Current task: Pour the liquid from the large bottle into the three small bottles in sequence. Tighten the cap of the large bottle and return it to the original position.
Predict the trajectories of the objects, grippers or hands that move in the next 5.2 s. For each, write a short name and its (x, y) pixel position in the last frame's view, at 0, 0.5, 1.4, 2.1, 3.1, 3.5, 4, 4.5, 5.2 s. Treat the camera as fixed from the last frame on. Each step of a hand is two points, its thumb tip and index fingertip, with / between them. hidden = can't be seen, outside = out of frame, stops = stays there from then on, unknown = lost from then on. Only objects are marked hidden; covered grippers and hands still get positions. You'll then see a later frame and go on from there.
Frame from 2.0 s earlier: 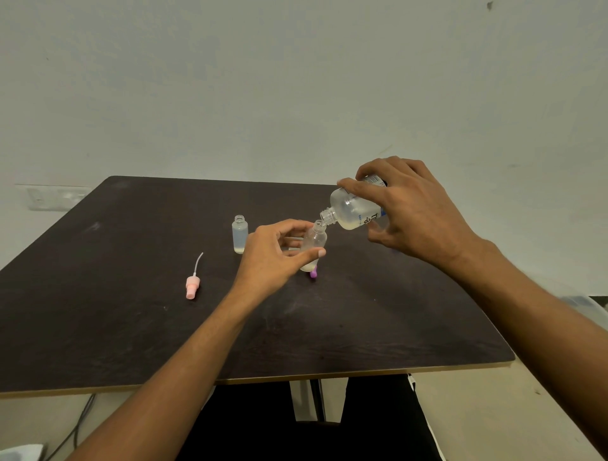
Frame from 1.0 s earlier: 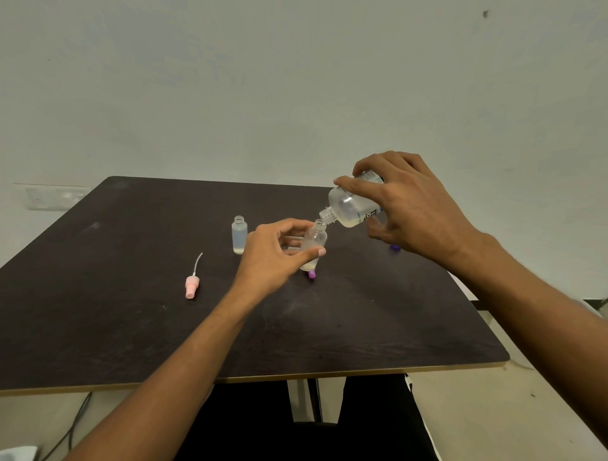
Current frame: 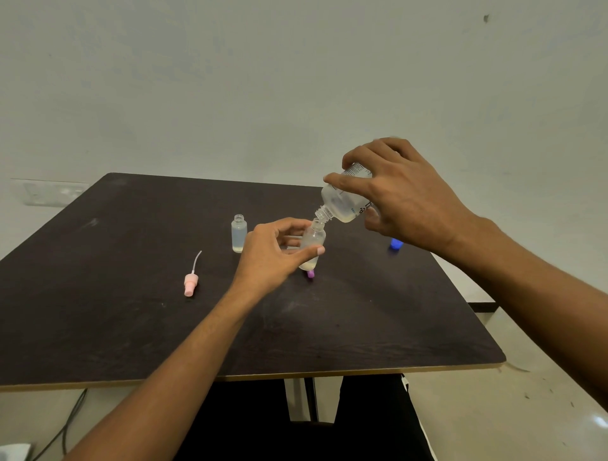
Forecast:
large clear bottle with blue label: (346, 195) (342, 193) (344, 195) (364, 225) (381, 235) (379, 244) (380, 252) (377, 254) (353, 251)
small clear bottle: (312, 244) (311, 244) (311, 244) (317, 240) (293, 229) (199, 215) (183, 234) stops
left hand: (323, 249)/(313, 223) (323, 247)/(313, 223) (322, 248)/(312, 222) (328, 246)/(318, 220) (297, 233)/(288, 211) (208, 220)/(194, 202) (191, 236)/(180, 220) (187, 237)/(175, 223) (317, 271)/(303, 222)
right hand: (372, 205)/(339, 171) (370, 198)/(333, 168) (374, 204)/(336, 172) (359, 241)/(362, 196) (377, 238)/(392, 211) (377, 248)/(389, 218) (378, 258)/(389, 225) (375, 260)/(387, 227) (346, 260)/(360, 225)

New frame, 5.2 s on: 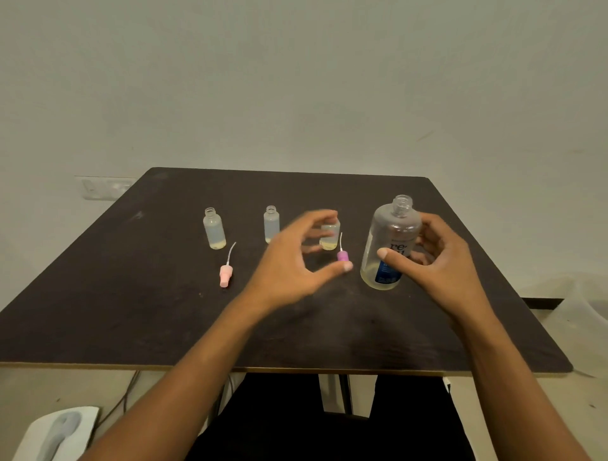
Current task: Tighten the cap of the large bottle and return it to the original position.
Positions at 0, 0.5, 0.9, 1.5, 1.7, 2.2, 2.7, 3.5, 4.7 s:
large clear bottle with blue label: (390, 244) (368, 263) (360, 263) (359, 261) (359, 261) (367, 262) (385, 265) (391, 268) (394, 268)
blue bottle cap: hidden hidden (441, 232) (441, 233) (440, 233) (437, 196) (404, 199) (409, 217) (414, 220)
left hand: (351, 266)/(336, 214) (385, 281)/(364, 237) (377, 280)/(355, 236) (376, 278)/(354, 235) (376, 277)/(354, 235) (385, 278)/(361, 239) (401, 281)/(377, 236) (409, 285)/(385, 237) (411, 287)/(389, 235)
right hand: (383, 254)/(399, 216) (430, 238)/(438, 220) (426, 236)/(441, 223) (429, 236)/(439, 225) (430, 236)/(439, 226) (426, 199)/(424, 193) (397, 207)/(411, 201) (396, 224)/(404, 212) (414, 232)/(398, 199)

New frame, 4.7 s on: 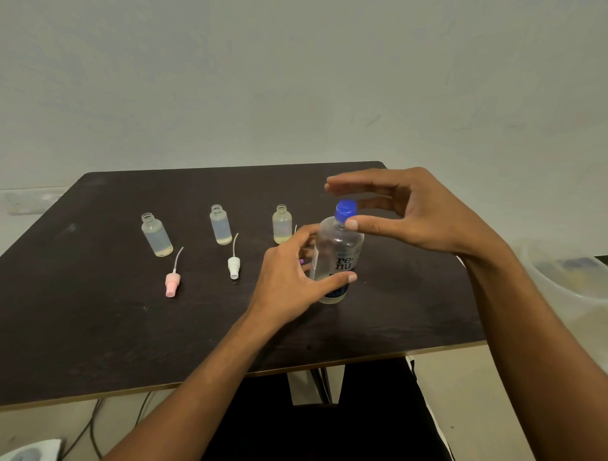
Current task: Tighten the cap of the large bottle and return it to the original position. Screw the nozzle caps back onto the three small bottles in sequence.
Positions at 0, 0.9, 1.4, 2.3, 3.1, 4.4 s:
large clear bottle with blue label: (338, 259) (354, 263) (363, 268) (399, 228) (388, 172) (348, 181)
blue bottle cap: (346, 209) (357, 215) (368, 220) (375, 197) (380, 149) (377, 148)
left hand: (356, 276)/(332, 225) (361, 280)/(337, 232) (369, 285)/(345, 233) (384, 255)/(360, 214) (385, 190)/(366, 168) (289, 220)/(269, 187)
right hand: (350, 221)/(333, 188) (360, 223)/(345, 212) (344, 230)/(354, 220) (372, 238)/(380, 202) (378, 176)/(387, 155) (352, 220)/(351, 195)

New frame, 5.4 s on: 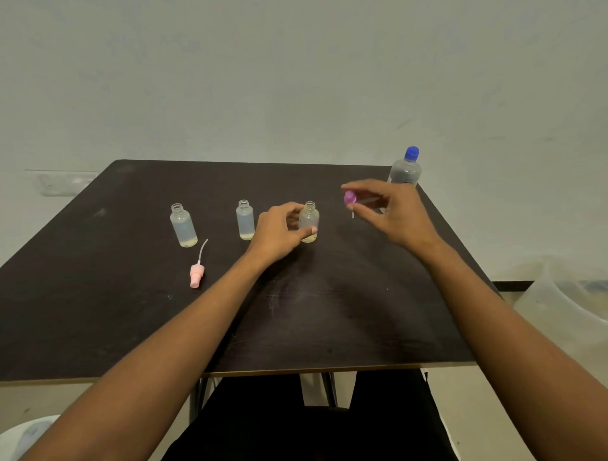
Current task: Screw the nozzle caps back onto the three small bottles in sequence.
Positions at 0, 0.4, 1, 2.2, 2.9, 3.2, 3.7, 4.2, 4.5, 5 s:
small yellowish clear bottle: (309, 222) (325, 224) (330, 222) (335, 223) (338, 225) (337, 225) (343, 226) (341, 225) (338, 227) (335, 216)
purple spray nozzle cap: (351, 199) (352, 149) (336, 192) (342, 189) (347, 188) (344, 196) (354, 191) (348, 194) (347, 194) (342, 186)
left hand: (316, 231)/(307, 210) (333, 232)/(324, 208) (339, 227)/(328, 201) (346, 226)/(335, 203) (351, 229)/(336, 201) (351, 228)/(338, 205) (354, 231)/(341, 205) (353, 230)/(342, 206) (350, 232)/(339, 207) (344, 221)/(335, 199)
right hand: (351, 202)/(346, 182) (351, 161)/(353, 138) (337, 201)/(334, 181) (332, 204)/(335, 168) (335, 198)/(338, 186) (346, 193)/(339, 171) (333, 197)/(347, 191) (350, 201)/(340, 183) (341, 202)/(338, 184) (334, 192)/(333, 176)

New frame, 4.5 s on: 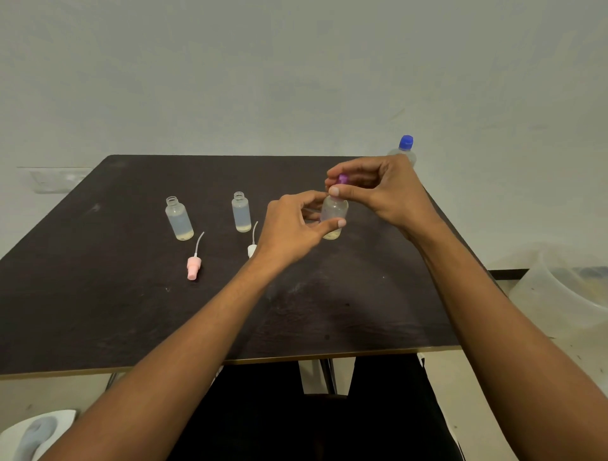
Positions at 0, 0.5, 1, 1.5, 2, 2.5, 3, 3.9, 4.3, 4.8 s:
small slim clear bottle: (241, 212) (241, 212) (241, 212) (241, 212) (241, 212) (241, 212) (239, 212) (238, 209) (253, 208) (285, 213)
small yellowish clear bottle: (333, 216) (330, 205) (318, 178) (315, 184) (310, 188) stops
purple spray nozzle cap: (341, 182) (336, 176) (321, 154) (317, 161) (315, 166) stops
white spray nozzle cap: (251, 250) (251, 250) (251, 250) (251, 250) (251, 250) (251, 250) (251, 250) (250, 249) (274, 164) (292, 140)
left hand: (345, 221)/(333, 196) (339, 210)/(330, 189) (324, 182)/(315, 171) (322, 189)/(312, 177) (316, 172)/(300, 149) (272, 194)/(255, 162) (248, 218)/(229, 195) (244, 210)/(234, 197) (262, 209)/(253, 193) (293, 215)/(283, 194)
right hand: (335, 190)/(332, 172) (329, 181)/(328, 165) (316, 161)/(315, 150) (312, 169)/(312, 157) (324, 143)/(329, 128) (308, 187)/(306, 164) (267, 253)/(239, 252) (264, 246)/(244, 241) (279, 170)/(273, 151) (297, 151)/(297, 128)

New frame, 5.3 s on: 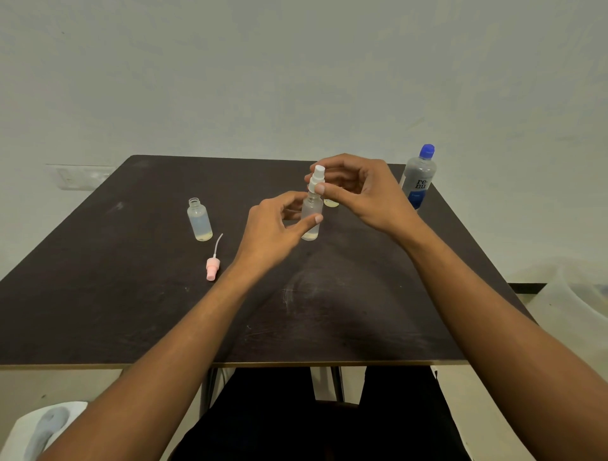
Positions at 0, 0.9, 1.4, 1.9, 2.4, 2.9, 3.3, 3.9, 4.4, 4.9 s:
small slim clear bottle: (312, 216) (315, 218) (320, 220) (322, 221) (321, 218) (316, 221) (305, 217) (297, 184) (295, 189) (293, 190)
white spray nozzle cap: (316, 179) (321, 183) (325, 185) (326, 184) (328, 186) (322, 187) (309, 185) (299, 161) (296, 169) (294, 170)
left hand: (320, 217)/(311, 196) (325, 217)/(317, 197) (330, 218)/(319, 195) (332, 216)/(322, 196) (332, 215)/(325, 195) (327, 218)/(316, 203) (316, 216)/(305, 198) (305, 183)/(297, 169) (300, 189)/(294, 178) (298, 190)/(291, 177)
right hand: (319, 187)/(317, 168) (312, 193)/(322, 171) (313, 194)/(319, 180) (318, 197)/(319, 178) (325, 199)/(315, 177) (301, 198)/(319, 185) (303, 196)/(309, 182) (310, 161)/(301, 158) (305, 172)/(298, 167) (302, 178)/(297, 167)

